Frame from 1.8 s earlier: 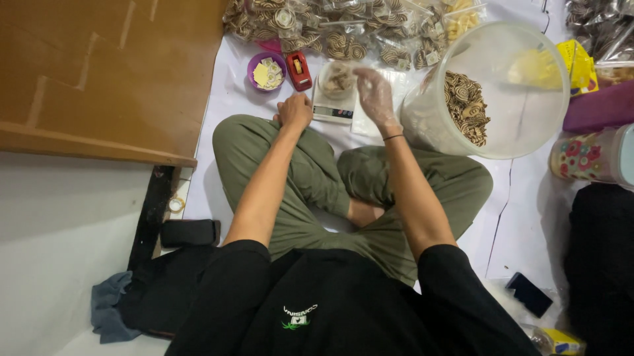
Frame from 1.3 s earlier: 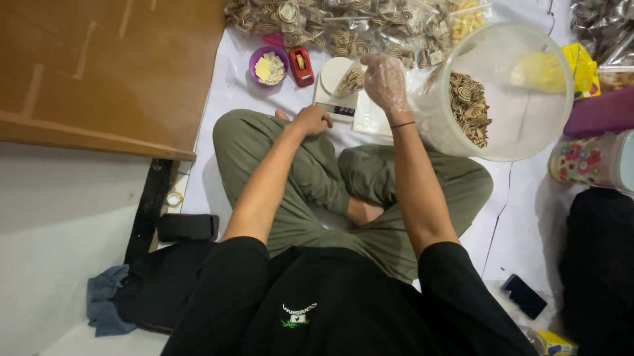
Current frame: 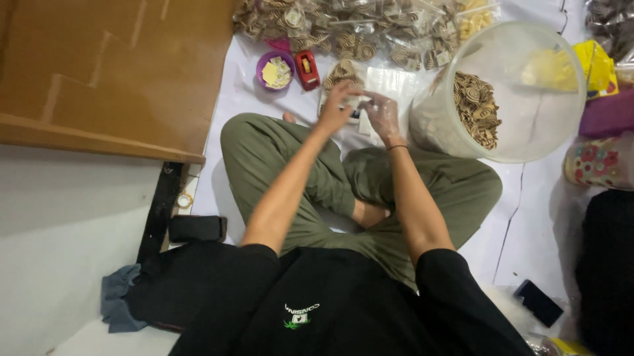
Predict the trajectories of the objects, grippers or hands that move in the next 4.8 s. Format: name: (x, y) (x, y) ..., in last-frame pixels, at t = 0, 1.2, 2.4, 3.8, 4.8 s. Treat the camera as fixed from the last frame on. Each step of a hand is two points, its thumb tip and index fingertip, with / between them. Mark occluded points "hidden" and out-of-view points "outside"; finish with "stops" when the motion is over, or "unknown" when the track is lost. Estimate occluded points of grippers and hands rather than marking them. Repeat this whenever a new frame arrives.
left hand: (350, 109)/(359, 91) (357, 116)/(362, 87) (351, 106)/(351, 79) (351, 98)/(355, 78) (324, 109)/(316, 90)
right hand: (363, 100)/(358, 92) (349, 88)/(350, 71) (343, 84)/(344, 78) (481, 103)/(478, 87) (368, 100)/(362, 93)

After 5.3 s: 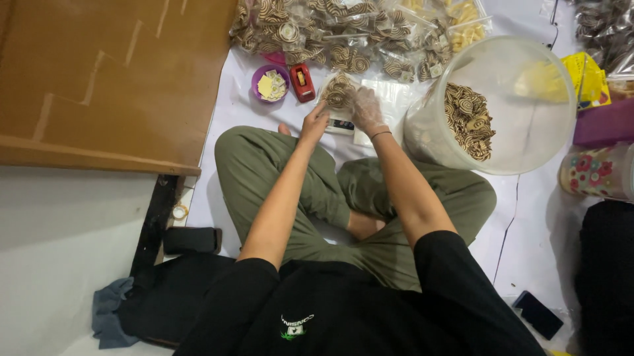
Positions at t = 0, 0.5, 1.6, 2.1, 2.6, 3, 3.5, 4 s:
left hand: (329, 113)/(325, 99) (326, 114)/(322, 101) (313, 115)/(315, 102) (330, 123)/(334, 110) (341, 128)/(341, 106) (316, 118)/(319, 97) (304, 115)/(307, 98) (386, 117)/(382, 96)
right hand: (351, 108)/(346, 94) (366, 95)/(360, 97) (357, 126)/(368, 107) (365, 73)/(366, 77) (361, 85)/(358, 82) (382, 121)/(382, 97) (416, 118)/(408, 105) (468, 130)/(461, 128)

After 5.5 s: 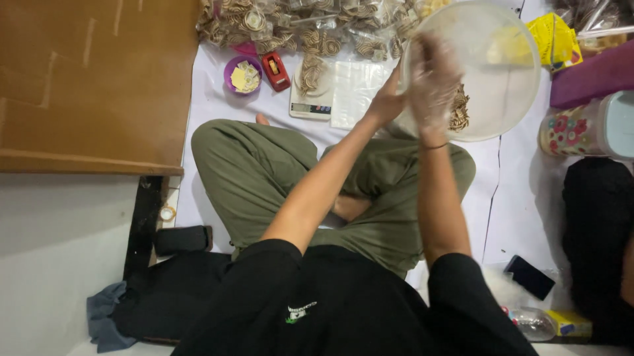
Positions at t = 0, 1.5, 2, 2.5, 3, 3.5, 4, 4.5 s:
clear plastic bag of spiral snacks: (312, 74) (312, 74) (312, 74) (328, 74) (327, 99) (328, 99) (320, 96) (310, 79)
left hand: (415, 86)/(404, 59) (326, 158)/(339, 152) (317, 141)/(322, 130) (295, 102)/(293, 94) (314, 90)/(323, 77) (315, 88)/(333, 80) (311, 81)/(321, 81) (292, 76)/(306, 64)
right hand: (415, 36)/(417, 35) (332, 97)/(346, 80) (331, 81)/(347, 82) (339, 40)/(341, 53) (354, 97)/(358, 83) (361, 111)/(363, 93) (353, 127)/(345, 105) (329, 92)/(340, 71)

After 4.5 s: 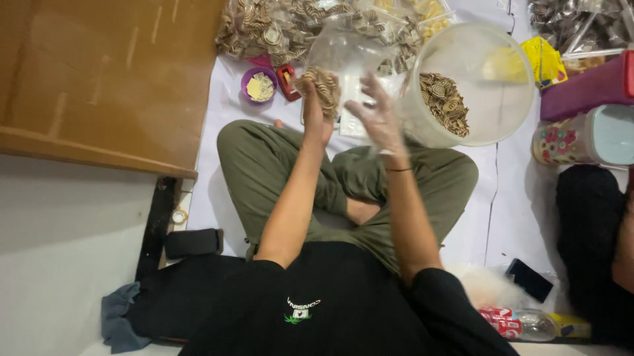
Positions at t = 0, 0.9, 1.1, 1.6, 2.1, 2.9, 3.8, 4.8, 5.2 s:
clear plastic bag of spiral snacks: (324, 87) (362, 102) (361, 104) (355, 107) (347, 107) (345, 112) (353, 114) (364, 111) (364, 117)
left hand: (310, 83)/(321, 73) (345, 90)/(338, 73) (338, 72)/(340, 65) (267, 83)/(269, 74) (267, 93)/(263, 83) (259, 88)/(261, 85) (299, 59)/(297, 58) (383, 80)/(368, 77) (385, 92)/(374, 80)
right hand: (349, 96)/(358, 78) (385, 89)/(374, 89) (386, 88)/(375, 90) (373, 91)/(364, 99) (365, 92)/(357, 99) (359, 96)/(352, 100) (364, 97)/(356, 101) (378, 91)/(379, 92) (387, 99)/(394, 91)

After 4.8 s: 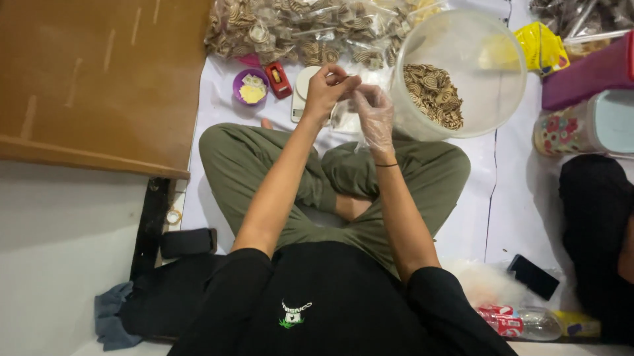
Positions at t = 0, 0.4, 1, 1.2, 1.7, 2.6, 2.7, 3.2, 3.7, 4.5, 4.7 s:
clear plastic bag of spiral snacks: (343, 111) (342, 117) (345, 121) (350, 121) (353, 125) (341, 110) (335, 105) (348, 105) (350, 114) (353, 107) (350, 115)
small paper label: hidden hidden (330, 82) (324, 84) (346, 97) hidden hidden hidden hidden hidden hidden
left hand: (358, 79)/(344, 76) (361, 91)/(348, 79) (343, 88)/(328, 78) (336, 89)/(321, 81) (347, 100)/(342, 92) (348, 99)/(346, 96) (350, 92)/(344, 93) (323, 94)/(319, 94) (337, 111)/(337, 109) (350, 119)/(346, 112) (349, 104)/(351, 111)
right hand: (353, 89)/(354, 91) (366, 98)/(372, 89) (352, 95)/(359, 105) (361, 95)/(365, 101) (362, 93)/(366, 90) (360, 89)/(363, 81) (373, 94)/(366, 91) (350, 107)/(351, 96) (351, 109)/(362, 97) (348, 116)/(356, 108) (368, 106)/(362, 101)

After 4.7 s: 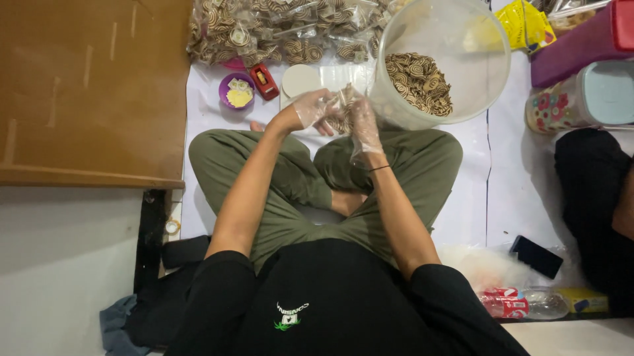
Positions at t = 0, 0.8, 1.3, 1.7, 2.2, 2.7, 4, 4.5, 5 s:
clear plastic bag of spiral snacks: (338, 111) (341, 112) (339, 113) (340, 116) (335, 114) (330, 100) (336, 108) (324, 110) (326, 124)
left hand: (336, 99)/(338, 107) (342, 107)/(342, 96) (342, 111)/(340, 98) (344, 116)/(342, 106) (321, 83)/(331, 84) (313, 83)/(313, 72) (308, 99)/(307, 94) (323, 105)/(311, 80) (318, 101)/(314, 94)
right hand: (355, 99)/(349, 95) (360, 91)/(352, 84) (361, 97)/(352, 87) (352, 106)/(347, 89) (345, 108)/(348, 98) (340, 101)/(338, 89) (361, 83)/(353, 80) (329, 110)/(326, 108) (337, 96)/(331, 96)

